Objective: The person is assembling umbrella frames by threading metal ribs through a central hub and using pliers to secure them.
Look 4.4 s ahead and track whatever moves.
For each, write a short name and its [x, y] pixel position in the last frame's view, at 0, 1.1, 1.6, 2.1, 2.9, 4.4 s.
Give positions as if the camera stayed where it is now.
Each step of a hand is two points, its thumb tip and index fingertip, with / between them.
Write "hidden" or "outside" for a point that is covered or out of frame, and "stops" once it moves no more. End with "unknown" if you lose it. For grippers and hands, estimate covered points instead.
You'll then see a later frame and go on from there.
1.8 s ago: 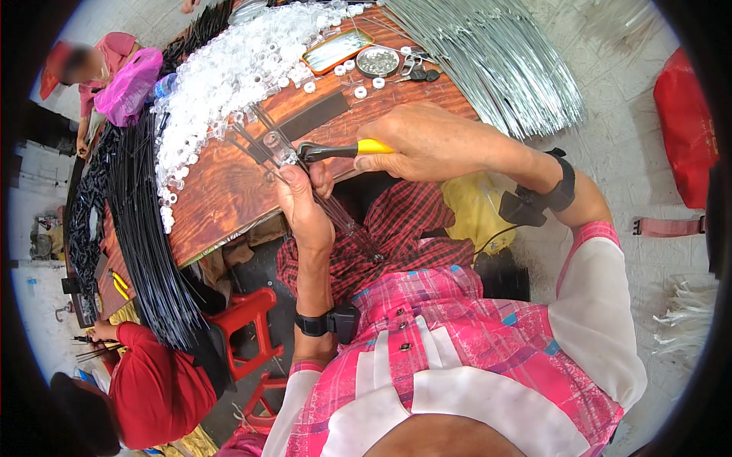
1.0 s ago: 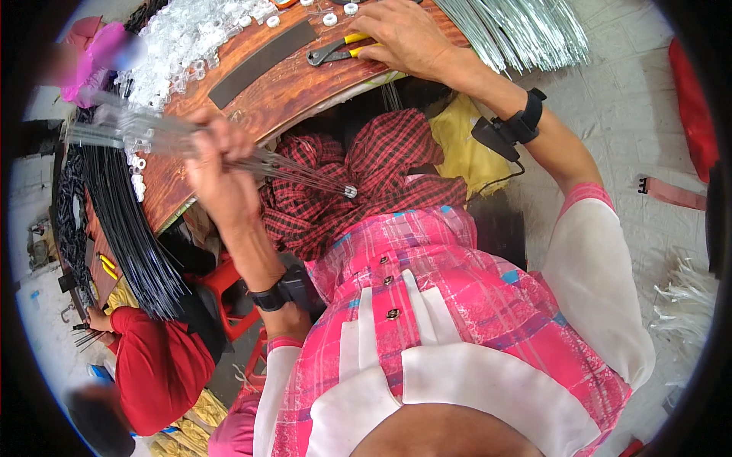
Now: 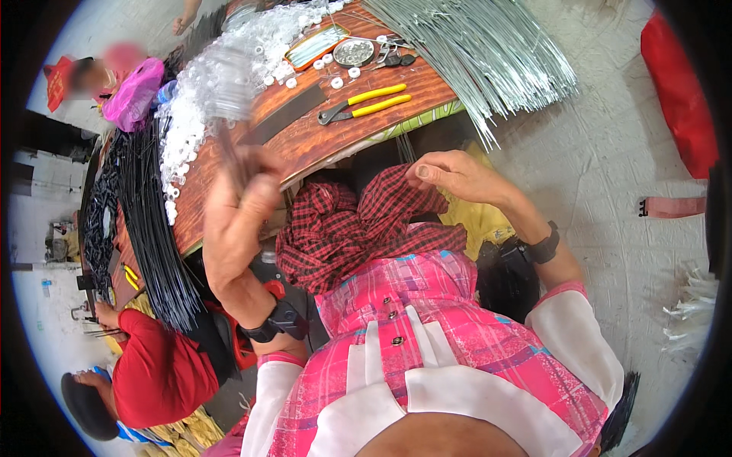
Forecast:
assembled umbrella frame with clear hub: [231, 154] hidden hidden hidden [320, 274] hidden
left hand: [259, 175]/[266, 162] [300, 207]/[293, 203] [334, 135]/[332, 127] [360, 103]/[362, 95] [342, 298]/[345, 294] [321, 288]/[325, 289]
right hand: [418, 175]/[413, 179] [518, 20]/[522, 17] [509, 14]/[517, 16] outside outside/[528, 2] [531, 10]/[538, 19]

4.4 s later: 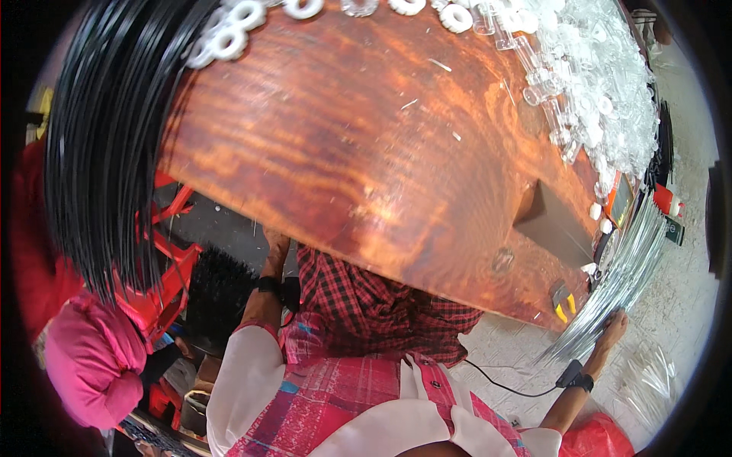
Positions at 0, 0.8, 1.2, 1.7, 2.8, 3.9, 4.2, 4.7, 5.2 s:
bunch of silver metal ribs: hidden hidden hidden hidden [628, 417] [601, 361] [597, 360] [581, 374] [576, 373]
left hand: [282, 223]/[283, 222] [323, 167]/[324, 167] [312, 200]/[313, 202] [328, 246]/[329, 247] [432, 337]/[445, 310] [588, 371]/[588, 343] [590, 371]/[583, 353] [608, 384]/[615, 355] [596, 377]/[599, 355]

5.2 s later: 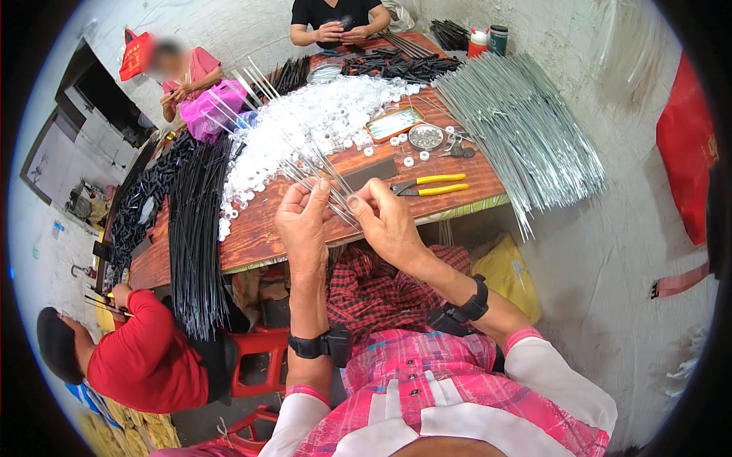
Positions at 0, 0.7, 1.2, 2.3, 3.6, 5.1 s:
bunch of silver metal ribs: [329, 194] [337, 208] [336, 210] [355, 229] [365, 256] [364, 260]
left hand: [322, 181]/[322, 179] [325, 191]/[323, 187] [323, 194]/[320, 188] [340, 217]/[342, 201] [343, 245]/[351, 238] [348, 248]/[353, 240]
right hand: [353, 198]/[362, 203] [352, 205]/[355, 210] [355, 200]/[360, 204] [366, 231]/[372, 232] [376, 264]/[380, 263] [378, 260]/[384, 261]

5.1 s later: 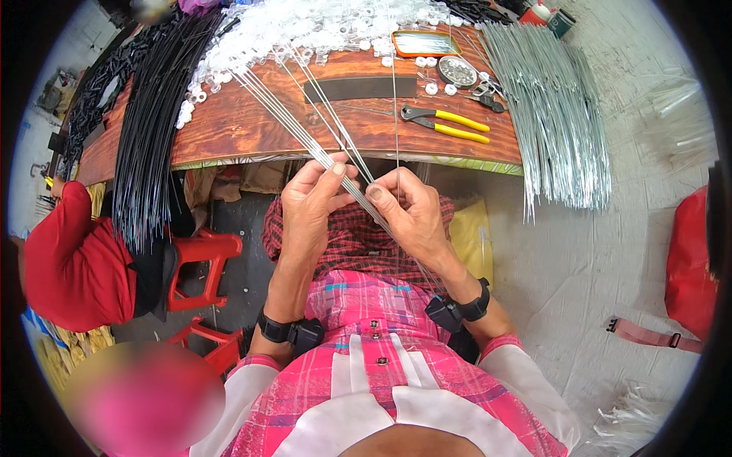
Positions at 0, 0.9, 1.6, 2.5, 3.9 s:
bunch of silver metal ribs: [352, 186] [366, 199] [385, 212] [353, 176] [350, 189]
left hand: [337, 165]/[343, 157] [357, 178]/[357, 162] [375, 188]/[375, 176] [361, 189]/[361, 181] [357, 190]/[356, 182]
right hand: [371, 191]/[376, 194] [389, 214]/[389, 204] [396, 228]/[402, 235] [526, 107]/[532, 113] [578, 141]/[580, 148]

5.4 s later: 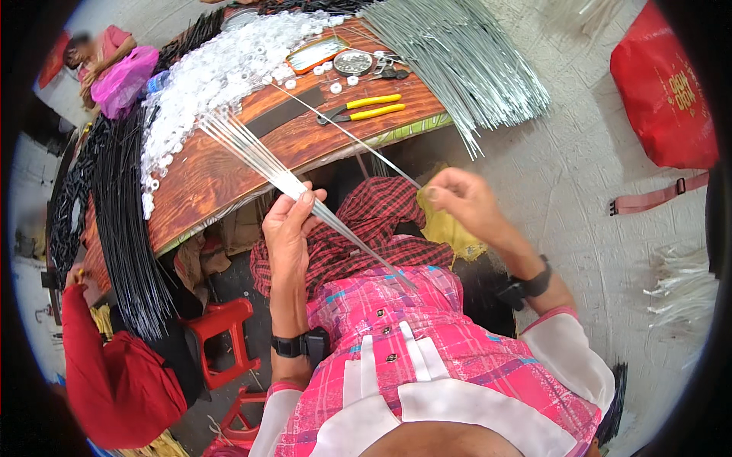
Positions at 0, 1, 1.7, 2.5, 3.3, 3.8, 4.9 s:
bunch of silver metal ribs: [303, 197] [329, 187] [322, 189] [327, 191] [326, 194] [326, 191] [315, 188]
left hand: [307, 194]/[307, 185] [326, 176]/[327, 170] [314, 177]/[326, 174] [323, 184]/[329, 182] [324, 186]/[328, 186] [323, 183]/[329, 186] [307, 166]/[323, 169]
right hand: [430, 193]/[428, 197] [349, 200]/[351, 199] [327, 186]/[321, 203] [337, 192]/[338, 204] [339, 199]/[341, 199] [354, 186]/[353, 190] [314, 181]/[307, 197]

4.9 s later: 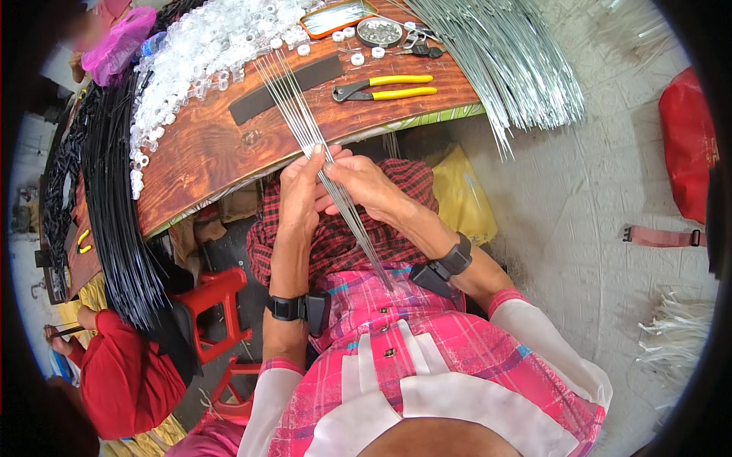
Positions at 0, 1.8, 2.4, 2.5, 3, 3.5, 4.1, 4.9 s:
bunch of silver metal ribs: [326, 171] [322, 163] [323, 105] [309, 94] [280, 123] [285, 159] [287, 157] [297, 162]
left hand: [319, 147]/[336, 149] [348, 178]/[357, 148] [312, 118]/[312, 93] [301, 78]/[302, 64] [282, 94]/[284, 86] [273, 105]/[291, 69] [354, 255]/[343, 221] [301, 199]/[282, 176]
right hand: [325, 163]/[316, 179] [344, 180]/[329, 221] [352, 97]/[329, 155] [333, 105]/[317, 139] [322, 172]/[312, 183] [319, 188]/[319, 196] [321, 175]/[320, 181] [325, 183]/[323, 186]

